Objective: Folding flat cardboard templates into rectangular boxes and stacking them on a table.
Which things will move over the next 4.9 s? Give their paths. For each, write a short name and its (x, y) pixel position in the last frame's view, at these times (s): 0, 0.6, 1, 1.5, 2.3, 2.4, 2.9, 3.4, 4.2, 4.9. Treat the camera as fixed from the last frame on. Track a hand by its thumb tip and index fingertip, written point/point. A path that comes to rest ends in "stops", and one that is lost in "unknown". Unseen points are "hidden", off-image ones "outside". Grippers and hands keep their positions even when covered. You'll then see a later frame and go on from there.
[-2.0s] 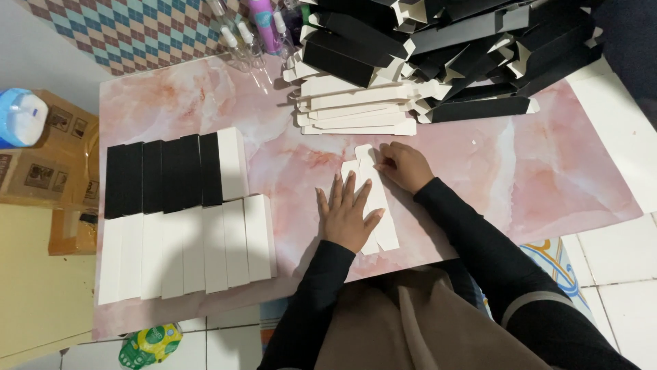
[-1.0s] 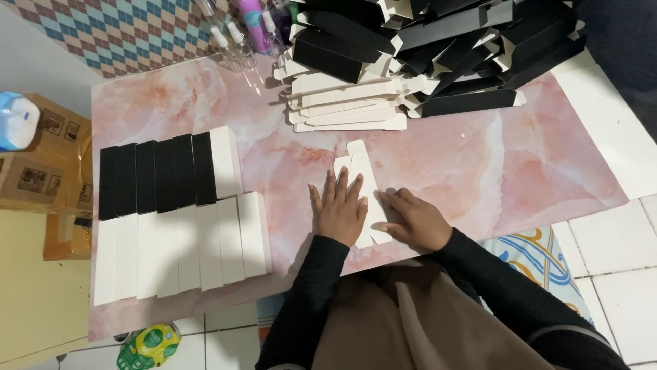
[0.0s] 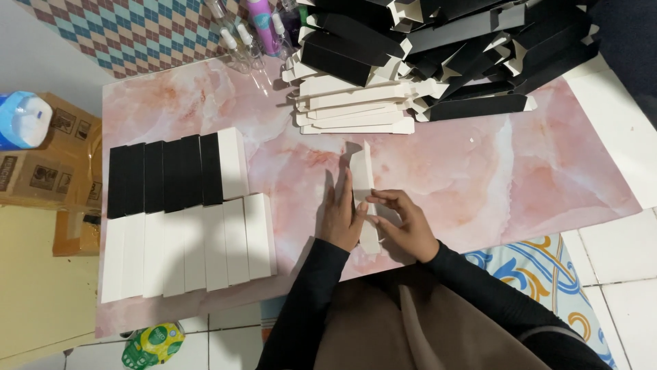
white cardboard box template: (363, 197) (368, 198) (372, 203) (373, 203) (373, 204) (374, 204) (374, 206) (374, 206) (368, 195) (368, 195)
folded white rectangular box: (233, 163) (233, 163) (233, 163) (233, 163) (233, 163) (233, 163) (233, 163) (233, 163) (233, 163) (227, 147)
left hand: (366, 202)/(349, 170) (369, 207)/(362, 177) (371, 210)/(367, 179) (379, 208)/(365, 179) (370, 204)/(358, 178) (368, 202)/(357, 178) (363, 202)/(357, 179) (363, 206)/(360, 179) (258, 190)/(244, 163) (252, 192)/(240, 162)
right hand: (371, 220)/(375, 192) (367, 226)/(365, 201) (376, 257)/(369, 217) (382, 162)/(385, 156) (389, 212)/(395, 209) (377, 189)/(383, 183) (368, 184)/(370, 178) (379, 249)/(382, 246) (271, 181)/(266, 174) (229, 166)/(232, 154)

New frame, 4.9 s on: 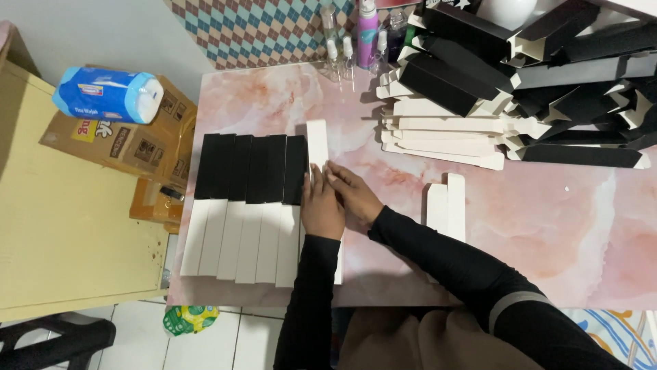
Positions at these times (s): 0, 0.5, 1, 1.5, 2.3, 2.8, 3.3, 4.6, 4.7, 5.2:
white cardboard box template: (446, 218) (446, 218) (446, 218) (446, 218) (446, 218) (446, 218) (459, 231) (443, 216) (441, 216) (439, 223)
folded white rectangular box: (318, 152) (341, 168) (277, 214) (192, 234) (187, 227) (187, 234) stops
left hand: (333, 199)/(327, 169) (351, 222)/(346, 193) (285, 271)/(283, 243) (188, 277)/(187, 248) (202, 258)/(184, 227) (394, 233)/(408, 201) (466, 221)/(454, 181) (438, 172)/(438, 175) (443, 172)/(439, 178) (444, 184)/(440, 176)
right hand: (327, 174)/(326, 161) (352, 195)/(353, 168) (290, 244)/(288, 209) (179, 261)/(194, 230) (187, 263)/(183, 241) (391, 232)/(389, 225) (477, 220)/(476, 199) (450, 182)/(455, 161) (449, 184)/(452, 166) (452, 178)/(453, 178)

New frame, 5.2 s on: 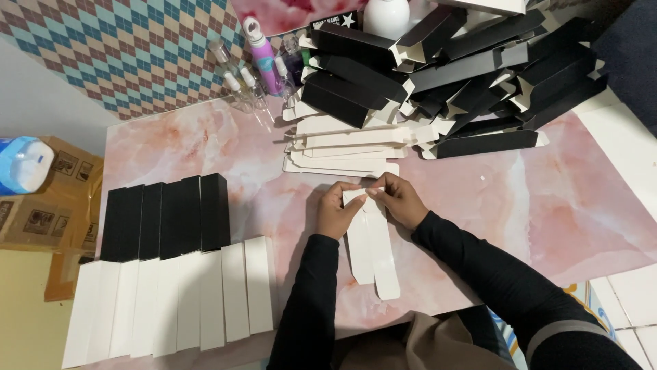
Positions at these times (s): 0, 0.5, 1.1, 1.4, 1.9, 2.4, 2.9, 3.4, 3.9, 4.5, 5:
white cardboard box template: (371, 238) (347, 154) (364, 206) (368, 217) (370, 227) (370, 231) (379, 236) (376, 233) (369, 237) (333, 179) (360, 201)
left hand: (361, 198)/(356, 190) (349, 184)/(343, 170) (367, 198)/(362, 192) (356, 189)/(350, 174) (361, 198)/(357, 185) (363, 199)/(357, 172) (360, 187)/(359, 202) (366, 201)/(361, 198) (368, 207)/(360, 203) (343, 169)/(327, 164) (355, 185)/(334, 161)
right hand: (367, 190)/(369, 190) (386, 166)/(392, 167) (371, 187)/(367, 168) (371, 195)/(368, 164) (373, 185)/(375, 172) (365, 189)/(361, 183) (370, 187)/(369, 190) (372, 184)/(371, 187) (369, 196)/(372, 195) (370, 179)/(377, 181) (370, 194)/(372, 188)

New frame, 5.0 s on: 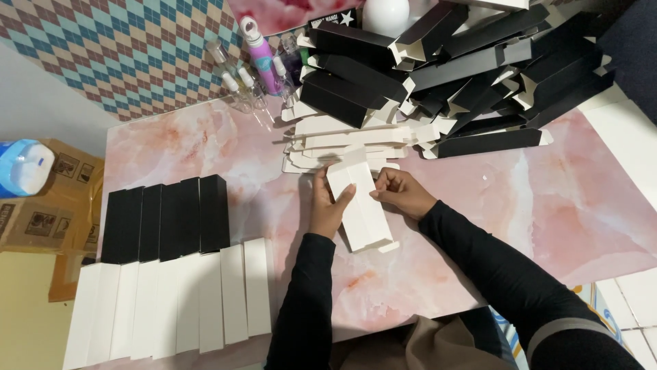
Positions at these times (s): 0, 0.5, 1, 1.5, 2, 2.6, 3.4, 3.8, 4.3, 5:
white cardboard box template: (360, 202) (369, 217) (367, 221) (363, 214) (371, 218) (363, 210) (363, 205) (371, 226) (358, 222) (370, 215)
left hand: (354, 187)/(333, 163) (366, 202)/(360, 188) (359, 197)/(354, 180) (353, 186)/(333, 169) (369, 199)/(352, 175) (374, 197)/(366, 206) (365, 204)/(336, 170) (364, 233)/(351, 195) (379, 234)/(360, 200) (374, 245)/(353, 209)
right hand: (369, 196)/(372, 190) (370, 186)/(372, 185) (366, 192)/(366, 173) (377, 184)/(379, 176) (371, 198)/(372, 183) (371, 187)/(379, 185) (377, 197)/(373, 175) (383, 228)/(381, 193) (375, 239)/(379, 205) (377, 251)/(369, 219)

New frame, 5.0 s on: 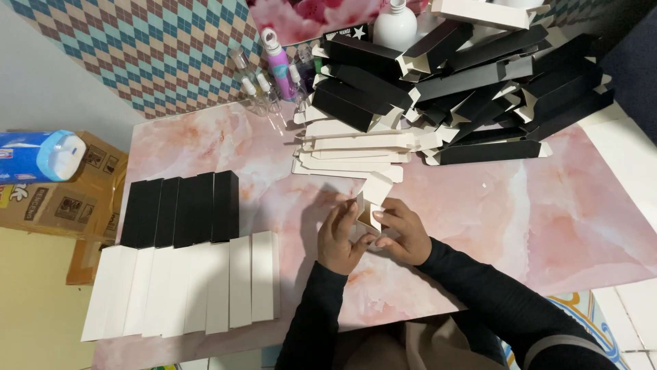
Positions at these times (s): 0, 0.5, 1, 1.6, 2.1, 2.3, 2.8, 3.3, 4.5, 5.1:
white cardboard box template: (372, 209) (372, 222) (372, 222) (371, 223) (372, 223) (371, 222) (369, 223) (368, 223) (334, 198) (366, 207)
left hand: (374, 237)/(356, 202) (375, 242)/(365, 219) (375, 244)/(359, 225) (373, 243)/(366, 233) (372, 244)/(371, 238) (373, 244)/(370, 235) (374, 244)/(368, 237) (373, 245)/(368, 237) (339, 216)/(299, 196) (382, 237)/(358, 209)
right hand: (376, 242)/(370, 211) (385, 229)/(380, 220) (384, 229)/(381, 224) (387, 228)/(378, 225) (388, 228)/(379, 223) (388, 229)/(379, 225) (382, 235)/(374, 227) (381, 235)/(374, 227) (365, 238)/(363, 205) (382, 223)/(378, 194)

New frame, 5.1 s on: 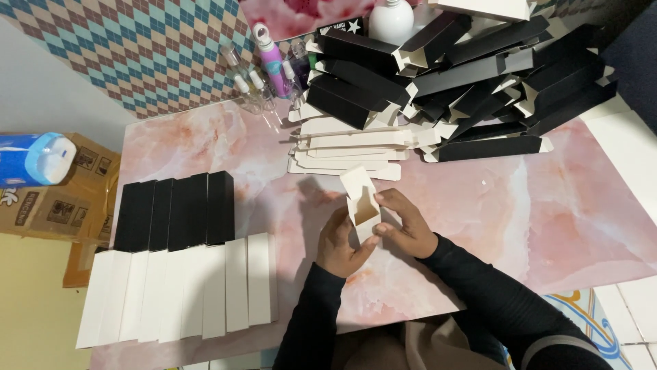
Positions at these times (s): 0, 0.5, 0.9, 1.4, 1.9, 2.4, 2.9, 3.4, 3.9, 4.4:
white cardboard box template: (362, 209) (364, 225) (364, 231) (362, 230) (365, 240) (361, 244) (363, 243) (360, 239) (358, 235) (364, 236)
left hand: (379, 239)/(354, 211) (365, 252)/(358, 233) (364, 251)/(351, 235) (364, 252)/(358, 242) (339, 220)/(337, 206) (361, 238)/(337, 198) (379, 295)/(361, 236) (377, 285)/(345, 228) (372, 282)/(352, 234) (374, 282)/(365, 243)
right hand: (379, 224)/(374, 194) (380, 250)/(371, 233) (377, 242)/(384, 232) (377, 242)/(369, 236) (365, 220)/(365, 180) (359, 206)/(362, 194) (364, 198)/(363, 202) (354, 231)/(355, 190) (354, 202)/(356, 178) (360, 197)/(354, 194)

